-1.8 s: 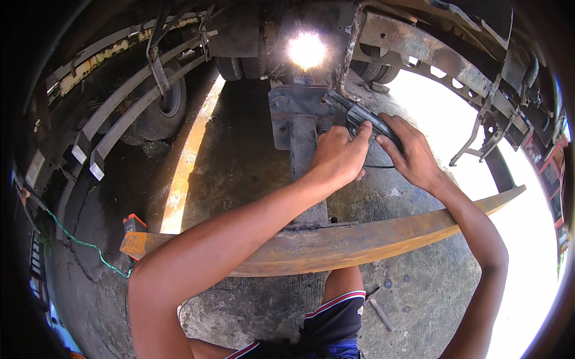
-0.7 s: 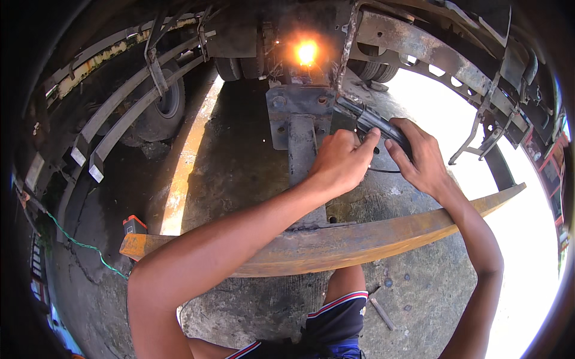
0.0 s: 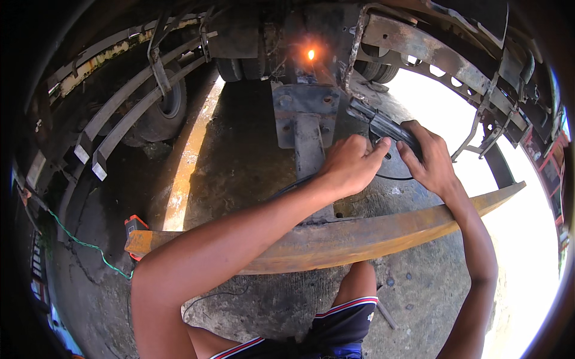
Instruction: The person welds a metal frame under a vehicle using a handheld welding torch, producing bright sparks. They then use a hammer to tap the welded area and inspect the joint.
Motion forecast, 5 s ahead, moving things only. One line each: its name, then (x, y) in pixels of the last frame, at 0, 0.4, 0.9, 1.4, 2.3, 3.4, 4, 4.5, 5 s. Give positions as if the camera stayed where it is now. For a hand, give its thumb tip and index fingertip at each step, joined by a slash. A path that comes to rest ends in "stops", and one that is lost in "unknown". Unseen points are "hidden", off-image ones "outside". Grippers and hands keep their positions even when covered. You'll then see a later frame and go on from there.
black welding electrode holder with rod: (386, 126) (387, 130) (385, 128) (381, 126) (381, 126) (371, 132) (381, 124) (383, 125) (385, 122)

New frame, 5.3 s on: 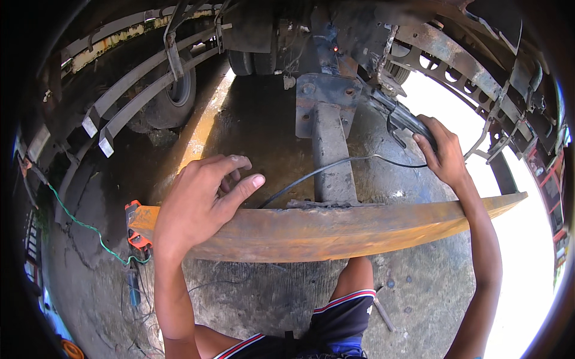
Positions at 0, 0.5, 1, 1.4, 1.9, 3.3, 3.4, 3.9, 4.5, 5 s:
black welding electrode holder with rod: (404, 118) (412, 111) (416, 110) (412, 112) (414, 113) (314, 181) (293, 185) (286, 199) (281, 206) (291, 200)
left hand: (261, 180)/(242, 166) (254, 183)/(236, 157) (250, 184)/(232, 156) (258, 183)/(237, 158) (260, 180)/(233, 160) (171, 254)/(170, 239) (234, 258)/(223, 244) (286, 216)/(278, 185) (317, 235)/(284, 180) (327, 218)/(308, 183)
right hand: (417, 136)/(420, 118) (419, 128)/(424, 115) (420, 127)/(426, 115) (418, 131)/(423, 113) (420, 128)/(426, 121) (317, 210)/(333, 176) (308, 207)/(322, 177) (290, 210)/(292, 175) (366, 272)/(371, 263) (377, 327)/(394, 314)

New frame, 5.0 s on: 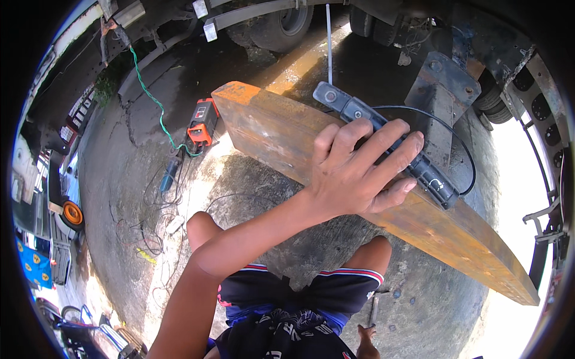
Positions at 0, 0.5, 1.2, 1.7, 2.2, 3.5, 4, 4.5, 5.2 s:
black welding electrode holder with rod: (388, 142) (372, 120) (383, 142) (390, 137) (398, 137) (400, 140) (401, 142) (397, 136) (383, 142)
chipping hammer with wooden handle: (374, 310) (375, 306) (462, 336) (478, 40) (462, 26) hidden (481, 19) (460, 37) (496, 122)
left hand: (412, 176)/(410, 135) (368, 131)/(365, 91) (402, 173)/(400, 134) (412, 173)/(411, 133) (420, 177)/(419, 138) (421, 181)/(419, 141) (421, 180)/(419, 142) (418, 176)/(416, 135) (405, 173)/(402, 134)
right hand: (359, 326)/(380, 324) (346, 319)/(357, 327) (430, 339)/(430, 330) (501, 92)/(520, 88) (482, 44)/(502, 40) outside/(494, 8) (471, 13)/(496, 19) (489, 60)/(509, 55) (509, 156)/(524, 153)

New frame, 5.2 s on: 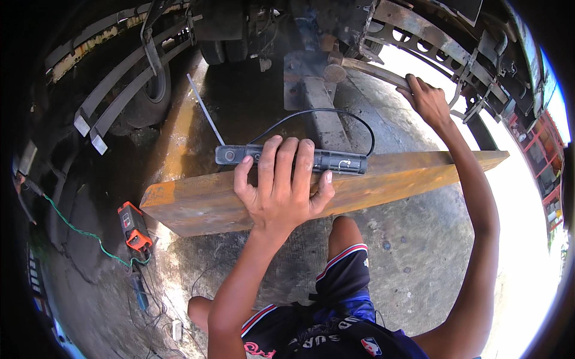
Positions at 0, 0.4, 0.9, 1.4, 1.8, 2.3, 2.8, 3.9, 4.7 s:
chipping hammer with wooden handle: (373, 71) (366, 60) (378, 54) (372, 51) (369, 50) (365, 53) (394, 61) (414, 255) (372, 273)
right hand: (398, 90)/(409, 79) (391, 72)/(399, 56) (398, 61)/(404, 46) (399, 63)/(405, 48) (396, 64)/(406, 52) (391, 66)/(400, 51) (414, 82)/(423, 71) (399, 258)/(392, 264) (367, 287)/(375, 282)

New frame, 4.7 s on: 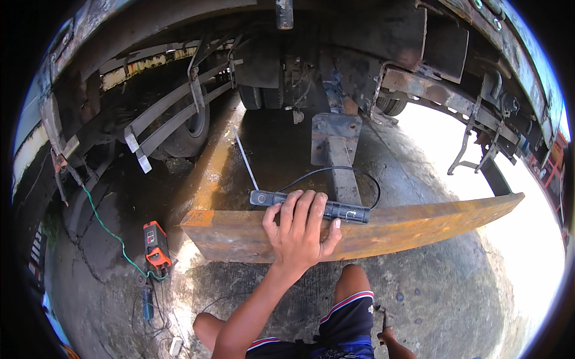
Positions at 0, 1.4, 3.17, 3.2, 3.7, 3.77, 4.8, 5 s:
black welding electrode holder with rod: (311, 206) (336, 198) (297, 217) (295, 216) (292, 214) (291, 213) (297, 215) (293, 217)
chipping hammer with wooden handle: (385, 323) (429, 166) (459, 198) (459, 197) (459, 199) stops
left hand: (334, 219)/(319, 197) (367, 228)/(340, 189) (313, 213)/(278, 211) (311, 213)/(276, 212) (301, 210)/(277, 209) (300, 210)/(276, 208) (312, 205)/(282, 210) (303, 204)/(283, 209)
right hand: (377, 337)/(386, 332) (437, 208)/(449, 175) (478, 208)/(479, 190) (478, 207)/(478, 190) (476, 202)/(477, 192) (476, 202)/(477, 193) (473, 207)/(477, 197) (473, 206)/(477, 196)

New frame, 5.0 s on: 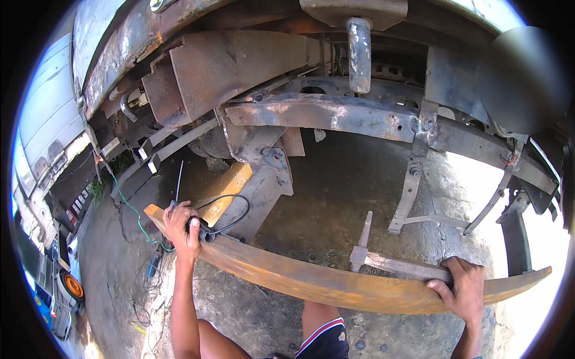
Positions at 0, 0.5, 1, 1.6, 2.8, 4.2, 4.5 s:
chipping hammer with wooden handle: (404, 268) (414, 242) (349, 85) (332, 54) (334, 53) (321, 44) (319, 47)
right hand: (425, 285)/(446, 271) (439, 272)/(472, 253) (387, 119)/(427, 118) (347, 55)/(364, 51) (328, 26)/(322, 34) (319, 31)/(316, 35) (317, 31)/(315, 35)

